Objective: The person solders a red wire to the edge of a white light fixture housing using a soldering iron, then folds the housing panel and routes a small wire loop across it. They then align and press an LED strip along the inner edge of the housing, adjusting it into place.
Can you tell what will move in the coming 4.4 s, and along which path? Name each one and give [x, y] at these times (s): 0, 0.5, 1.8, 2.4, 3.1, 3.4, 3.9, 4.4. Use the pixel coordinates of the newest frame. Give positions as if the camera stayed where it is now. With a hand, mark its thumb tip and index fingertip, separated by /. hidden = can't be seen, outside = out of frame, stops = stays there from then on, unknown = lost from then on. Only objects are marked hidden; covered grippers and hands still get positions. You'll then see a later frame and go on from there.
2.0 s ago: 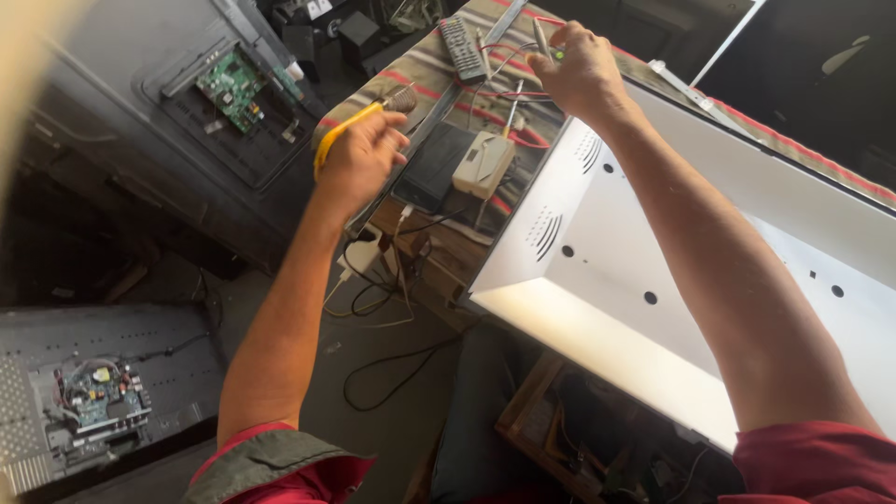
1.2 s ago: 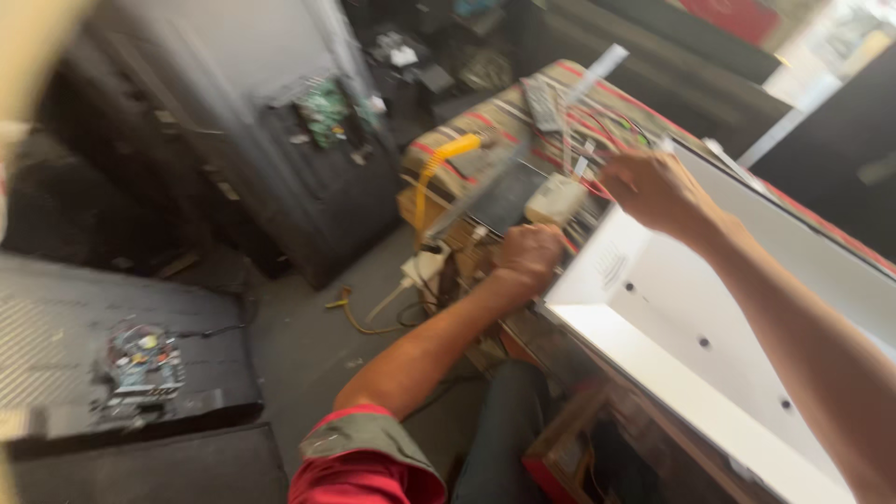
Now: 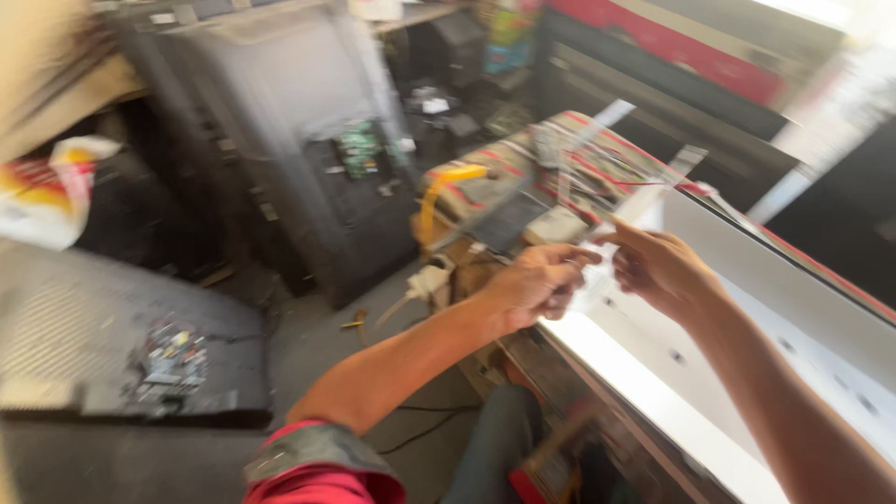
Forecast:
long thin yellow and silver tool: [599, 241] outside outside outside outside outside outside outside
left hand: [582, 272]/[597, 263] [714, 342]/[723, 338] outside outside outside outside outside outside
right hand: [617, 222]/[599, 241] outside/[891, 294] outside outside outside outside outside outside

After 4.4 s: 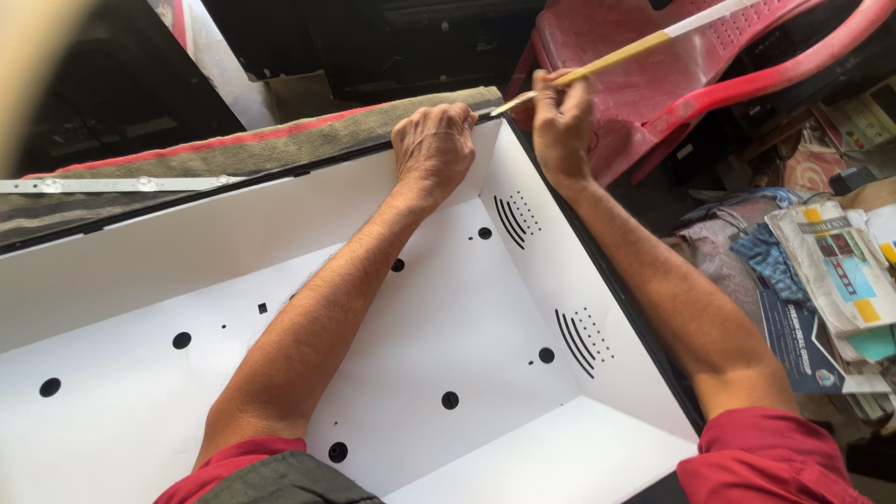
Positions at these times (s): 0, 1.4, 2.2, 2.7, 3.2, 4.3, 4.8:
long thin yellow and silver tool: [633, 49] [633, 35] [633, 36] [643, 49] [653, 43] [643, 48] [629, 57]
left hand: [475, 113]/[469, 132] [475, 108]/[470, 128] [476, 106]/[469, 124] [475, 106]/[474, 119] [482, 107]/[483, 106] [481, 100]/[475, 119] [483, 108]/[486, 119]

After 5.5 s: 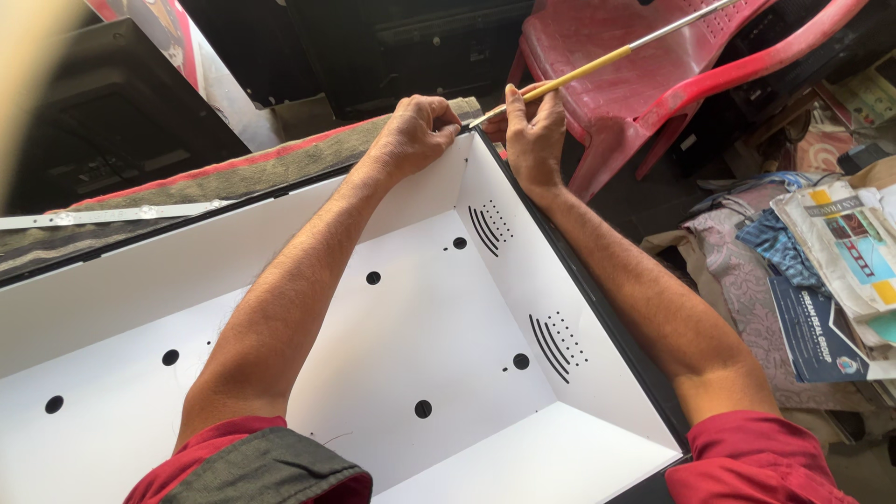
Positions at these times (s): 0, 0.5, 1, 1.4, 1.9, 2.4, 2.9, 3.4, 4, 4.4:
long thin yellow and silver tool: [608, 59] [609, 60] [645, 89] [630, 125] [600, 123] [601, 125] [598, 118] [605, 102] [604, 96] [606, 120]
right hand: [511, 86]/[518, 90] [516, 85]/[525, 93] [529, 104]/[541, 111] [527, 110]/[525, 113] [504, 116]/[501, 117] [501, 121]/[497, 122] [497, 126]/[494, 126] [501, 120]/[501, 121] [494, 123]/[494, 125] [496, 130]/[495, 132]

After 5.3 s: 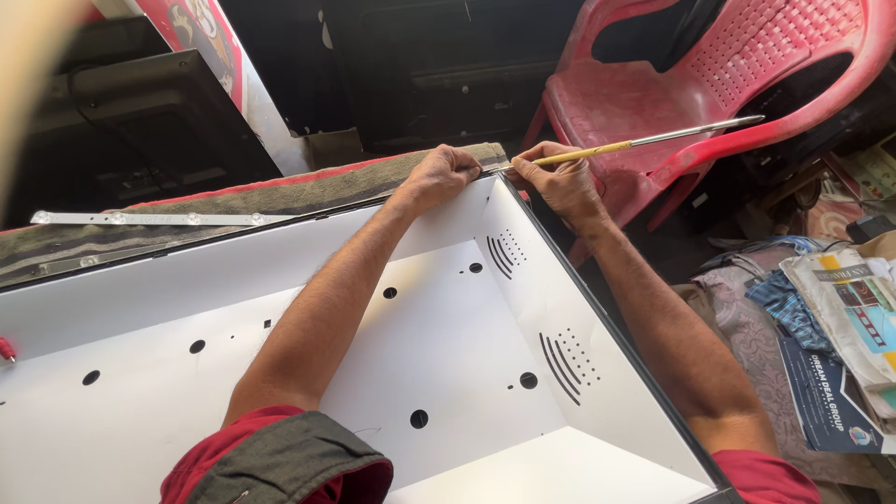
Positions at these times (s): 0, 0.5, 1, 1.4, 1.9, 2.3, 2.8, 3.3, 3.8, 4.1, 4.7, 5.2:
long thin yellow and silver tool: [623, 144] [621, 162] [625, 139] [624, 137] [621, 166] [625, 161] [627, 158] [636, 217] [567, 224] [564, 223] [559, 226] [560, 215]
white housing panel with black holes: [262, 379] [262, 379] [262, 379] [262, 379] [262, 379] [262, 379] [262, 379] [278, 391] [271, 392] [270, 390] [268, 393] [276, 392]
thin black wire-like strip: hidden hidden hidden hidden hidden hidden hidden [501, 169] [502, 186] [499, 183] [472, 169] [343, 177]
left hand: [478, 171]/[487, 173] [477, 171]/[487, 175] [480, 173]/[488, 175] [478, 170]/[486, 176] [477, 170]/[486, 177] [474, 171]/[480, 180] [476, 175]/[485, 172] [476, 172]/[474, 171] [469, 174]/[466, 167] [476, 171]/[471, 163] [437, 165]/[426, 164] [269, 156]/[263, 157]
right hand: [516, 161]/[516, 162] [516, 166]/[516, 168] [518, 159]/[518, 162] [516, 161]/[517, 163] [510, 171]/[512, 173] [522, 167]/[520, 169] [519, 163]/[517, 164] [542, 171]/[533, 170] [506, 195]/[504, 189] [504, 198]/[503, 191] [507, 196]/[506, 192] [512, 192]/[514, 188]

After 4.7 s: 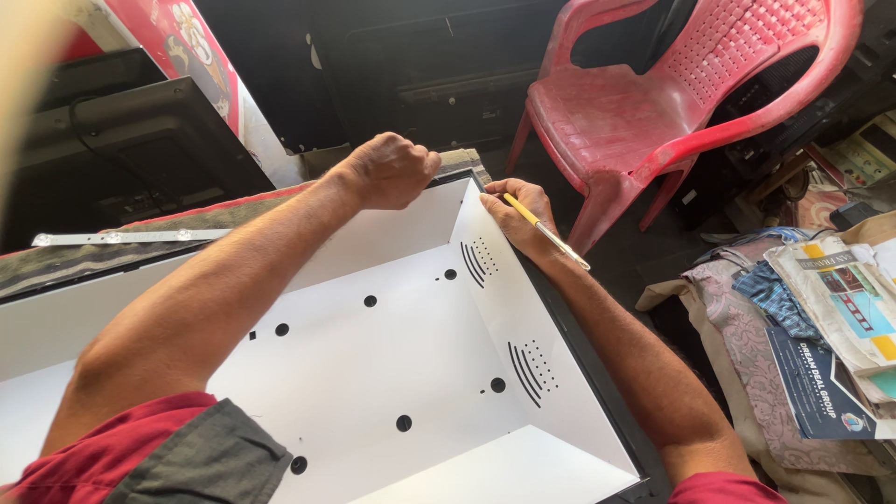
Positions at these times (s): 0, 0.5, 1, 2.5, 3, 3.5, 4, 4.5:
long thin yellow and silver tool: [535, 221] [537, 212] [549, 202] [482, 243] [487, 237] [486, 167] [328, 120] [398, 152]
white housing panel with black holes: [253, 386] [270, 383] [289, 385] [268, 394] stops
thin black wire-like strip: [448, 171] [325, 184] [89, 202] [305, 193] [134, 238] outside outside hidden
left hand: [415, 169]/[404, 169] [253, 168]/[248, 169] outside [276, 189]/[284, 196] outside unknown
right hand: [483, 195]/[483, 192] [489, 192]/[492, 188] [499, 186]/[502, 181] [468, 190]/[478, 187] [479, 186]/[479, 181] [464, 133]/[480, 136] [265, 110]/[278, 111] [290, 171]/[295, 177]

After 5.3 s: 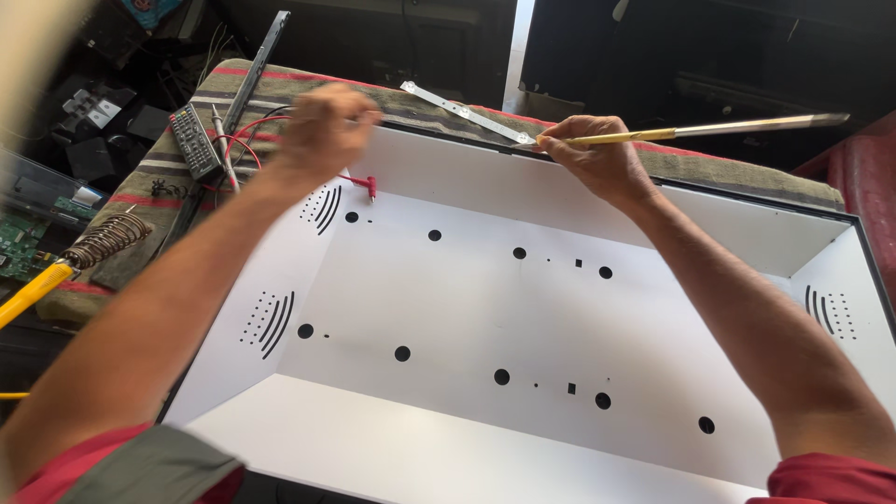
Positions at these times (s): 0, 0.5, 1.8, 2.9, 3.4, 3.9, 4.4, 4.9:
long thin yellow and silver tool: [675, 132] [664, 131] [644, 150] [642, 145] [653, 138] [652, 141] [650, 141] [618, 179]
left hand: [372, 114]/[369, 117] [454, 143]/[455, 151] [455, 153]/[454, 164] [454, 155]/[452, 171] [458, 147]/[457, 150] [483, 155]/[479, 166] [486, 158]/[479, 154] [413, 118]/[411, 124]
right hand: [541, 143]/[537, 141] [539, 150]/[535, 146] [515, 162]/[513, 163] [513, 160]/[512, 163] [523, 145]/[519, 155] [531, 132]/[527, 140] stops

